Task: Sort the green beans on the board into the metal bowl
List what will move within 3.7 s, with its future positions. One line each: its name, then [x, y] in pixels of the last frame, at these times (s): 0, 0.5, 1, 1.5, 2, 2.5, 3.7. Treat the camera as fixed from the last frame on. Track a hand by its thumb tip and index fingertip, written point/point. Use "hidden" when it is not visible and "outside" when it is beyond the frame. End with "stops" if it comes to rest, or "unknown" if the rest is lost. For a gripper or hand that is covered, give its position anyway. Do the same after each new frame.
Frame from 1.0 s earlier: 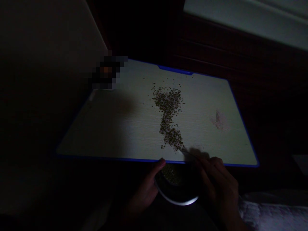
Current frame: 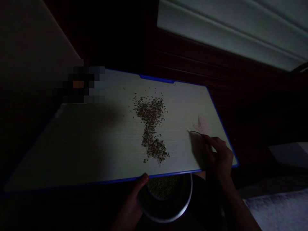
metal bowl with green beans: [165, 194] [159, 189] [153, 183] [150, 176] [150, 171] [151, 170] [147, 170]
small metal spoon: [197, 133] [186, 133] [202, 127] [200, 124] [199, 122] hidden [200, 121]
right hand: [201, 146]/[204, 140] [186, 143]/[189, 136] [202, 132]/[204, 125] [203, 128]/[205, 122] [202, 126]/[203, 120] unknown

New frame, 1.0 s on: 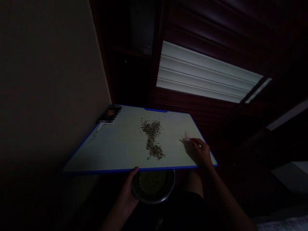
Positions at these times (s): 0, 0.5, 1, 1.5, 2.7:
metal bowl with green beans: [153, 183] [151, 179] [150, 177] [151, 174] [148, 175]
left hand: [140, 170]/[142, 169] [141, 165]/[141, 163] [139, 164]/[140, 162] stops

